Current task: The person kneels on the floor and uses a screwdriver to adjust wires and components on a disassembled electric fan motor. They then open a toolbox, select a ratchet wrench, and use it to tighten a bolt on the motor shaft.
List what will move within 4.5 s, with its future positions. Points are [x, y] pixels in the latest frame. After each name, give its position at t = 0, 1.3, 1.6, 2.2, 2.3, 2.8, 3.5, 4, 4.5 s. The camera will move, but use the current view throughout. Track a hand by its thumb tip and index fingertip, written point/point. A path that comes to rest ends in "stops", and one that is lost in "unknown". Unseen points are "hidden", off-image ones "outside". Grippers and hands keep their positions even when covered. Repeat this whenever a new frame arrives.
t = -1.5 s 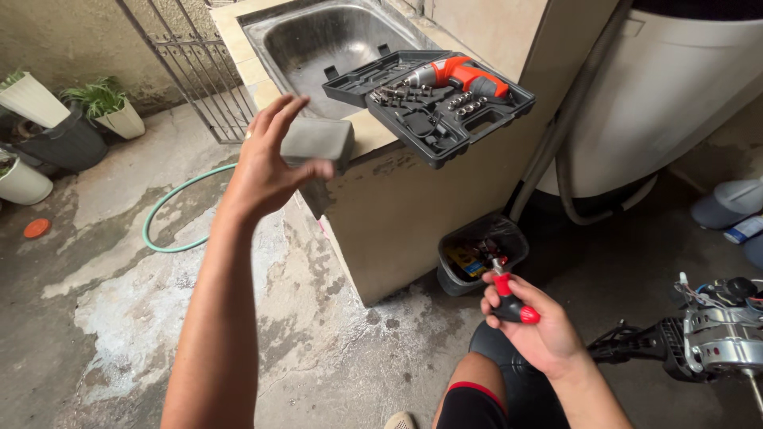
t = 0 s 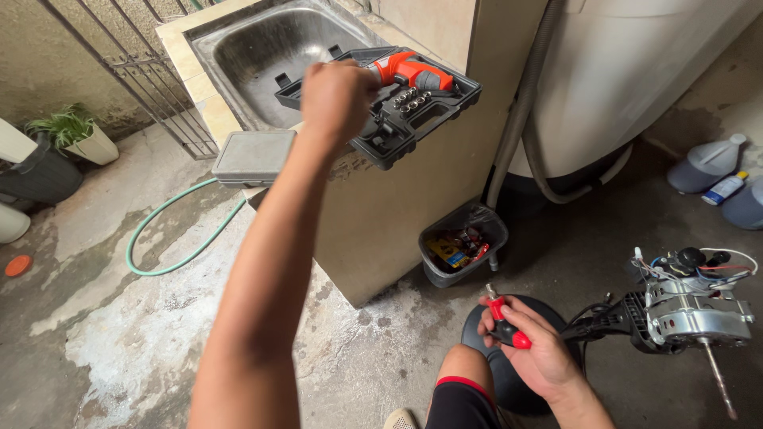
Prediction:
red and black T-handle ratchet driver: [504, 325] [528, 349] [525, 345] [516, 337] [520, 334] [565, 318] outside outside outside
small chrome socket: hidden hidden hidden [400, 77] [403, 75] [492, 174] [692, 422] [757, 424] [751, 420]
left hand: [370, 89]/[374, 91] [371, 104]/[366, 106] [376, 91]/[370, 90] [389, 74]/[392, 66] [395, 74]/[400, 62] [479, 177]/[493, 156] [683, 422]/[679, 415] [757, 403]/[757, 416] [747, 399]/[740, 412]
right hand: [510, 308]/[483, 304] [531, 338]/[510, 331] [532, 334]/[507, 324] [523, 323]/[497, 315] [527, 320]/[499, 311] [576, 302]/[540, 282] outside outside outside

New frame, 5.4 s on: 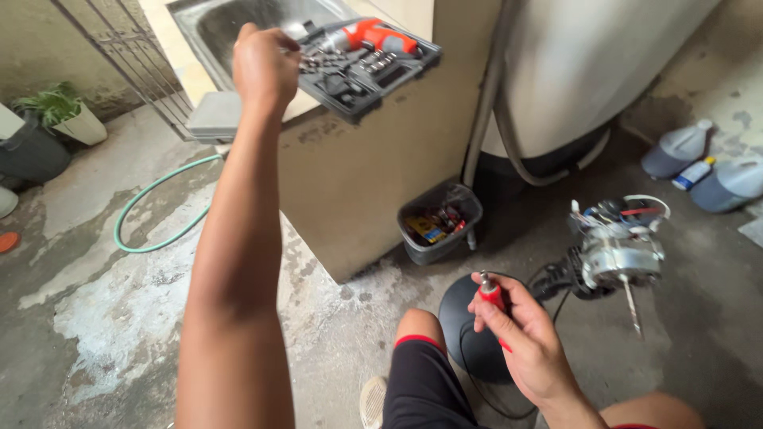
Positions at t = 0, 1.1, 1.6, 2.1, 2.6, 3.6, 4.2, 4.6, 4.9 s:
red and black T-handle ratchet driver: [494, 305] [479, 280] [479, 283] [480, 286] [517, 291] outside outside outside [733, 344]
small chrome socket: hidden hidden hidden hidden hidden hidden [755, 391] [719, 334] [696, 274]
slim metal extension bar: hidden hidden hidden hidden [342, 1] [733, 368] [759, 408] [732, 354] [703, 289]
left hand: [298, 52]/[296, 47] [315, 59]/[317, 41] [318, 55]/[315, 52] [313, 49]/[316, 49] [347, 30]/[341, 39] [723, 353]/[738, 361] outside [719, 349]/[714, 312] [654, 241]/[637, 190]
right hand: [487, 305]/[474, 280] [471, 277]/[464, 258] [473, 283]/[466, 263] [473, 287]/[469, 266] [510, 303]/[507, 268] outside/[714, 394] outside/[753, 417] outside [737, 350]/[743, 338]

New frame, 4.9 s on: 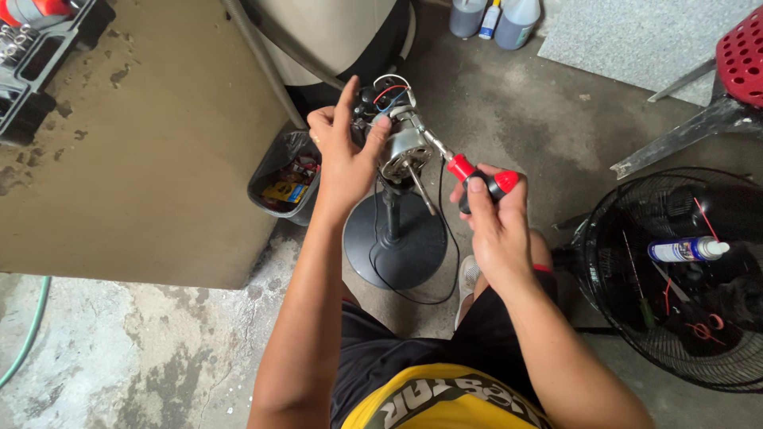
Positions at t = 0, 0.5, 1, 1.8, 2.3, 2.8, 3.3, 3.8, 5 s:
red and black T-handle ratchet driver: [475, 180] [464, 180] [464, 173] [467, 180] [456, 179] [462, 175] [490, 175] [495, 201] [468, 237]
small chrome socket: [427, 135] [414, 121] [413, 120] [413, 122] [407, 120] [409, 119] [448, 132] [483, 183] [446, 197]
slim metal extension bar: [438, 145] [428, 137] [426, 134] [427, 138] [419, 135] [423, 134] [458, 141] [487, 189] hidden
left hand: [387, 121]/[351, 80] [392, 130]/[357, 95] [393, 129]/[356, 93] [392, 133]/[353, 96] [392, 131]/[351, 96] [392, 132]/[351, 99] [397, 133]/[351, 95] [422, 199]/[405, 173] [439, 210]/[461, 196]
right hand: [475, 184]/[482, 170] [482, 167]/[461, 174] [452, 181]/[469, 166] [485, 161]/[469, 186] [482, 167]/[450, 193] [452, 196]/[479, 173] [486, 182]/[493, 168] [500, 211]/[495, 189] [466, 250]/[469, 232]

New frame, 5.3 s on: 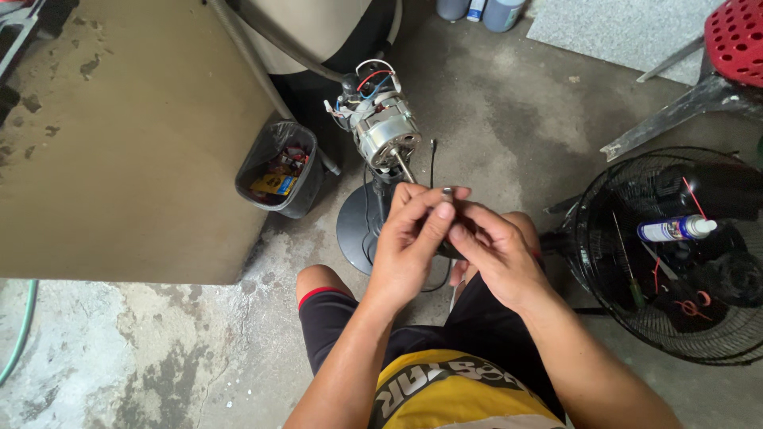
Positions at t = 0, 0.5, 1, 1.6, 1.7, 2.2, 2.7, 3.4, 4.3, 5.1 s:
red and black T-handle ratchet driver: [459, 238] [445, 235] [442, 225] [437, 230] [435, 232] [381, 238] [321, 235] [329, 218] outside outside
small chrome socket: [447, 193] hidden hidden hidden hidden [317, 216] hidden hidden hidden hidden
slim metal extension bar: hidden hidden [405, 207] [396, 208] [395, 209] [291, 200] [47, 167] hidden hidden hidden
left hand: [447, 209]/[463, 196] [370, 188]/[398, 182] [401, 213]/[419, 209] [396, 221]/[402, 212] [395, 220]/[398, 211] [281, 201]/[300, 202] [51, 183]/[39, 194] outside outside outside
right hand: [453, 230]/[440, 207] [439, 234]/[428, 219] [422, 228]/[415, 221] [413, 232]/[411, 224] [410, 235]/[409, 228] [359, 243]/[361, 218] [302, 246]/[301, 230] [313, 223]/[315, 212] outside outside

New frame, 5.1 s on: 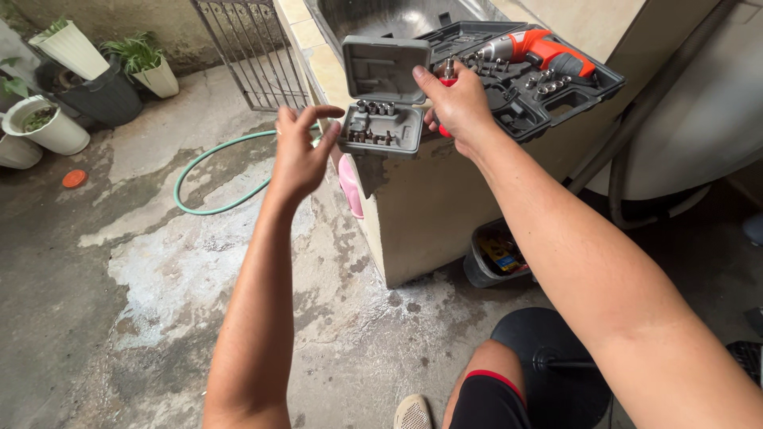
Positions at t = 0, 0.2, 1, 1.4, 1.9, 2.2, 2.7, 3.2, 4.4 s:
left hand: [342, 123]/[341, 111] [339, 111]/[340, 99] [333, 143]/[335, 127] [351, 137]/[350, 123] [319, 112]/[319, 109] [335, 142]/[329, 125] [357, 161]/[351, 148] [358, 162]/[347, 143] [350, 135]/[349, 132]

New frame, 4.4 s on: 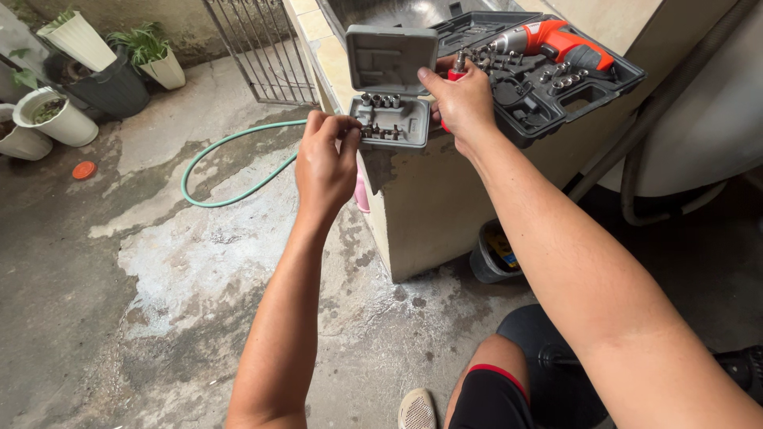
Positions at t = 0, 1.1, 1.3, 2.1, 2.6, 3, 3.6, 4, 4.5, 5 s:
red and black T-handle ratchet driver: [454, 82] [451, 83] [452, 81] [471, 278] [524, 308] [540, 310] [545, 317] [570, 327] outside outside
small gray bit case: [390, 105] [386, 105] [386, 105] [373, 119] stops
small chrome socket: hidden [329, 152] [336, 153] hidden hidden hidden hidden hidden [671, 357] outside
slim metal extension bar: hidden hidden hidden [459, 252] [505, 280] [520, 280] [534, 281] [543, 281] [680, 375] outside
left hand: [356, 128]/[355, 126] [241, 131]/[312, 100] [246, 129]/[316, 94] [446, 233]/[447, 219] [496, 255]/[494, 248] [508, 260]/[503, 253] [526, 264]/[530, 256] [530, 266]/[534, 255] [659, 359]/[674, 337] outside
right hand: [421, 71]/[432, 71] [418, 75]/[426, 73] [419, 75]/[427, 72] [452, 278]/[457, 270] [499, 306]/[515, 286] [514, 306]/[524, 290] [538, 302]/[527, 292] [595, 316]/[567, 298] outside/[729, 413] outside

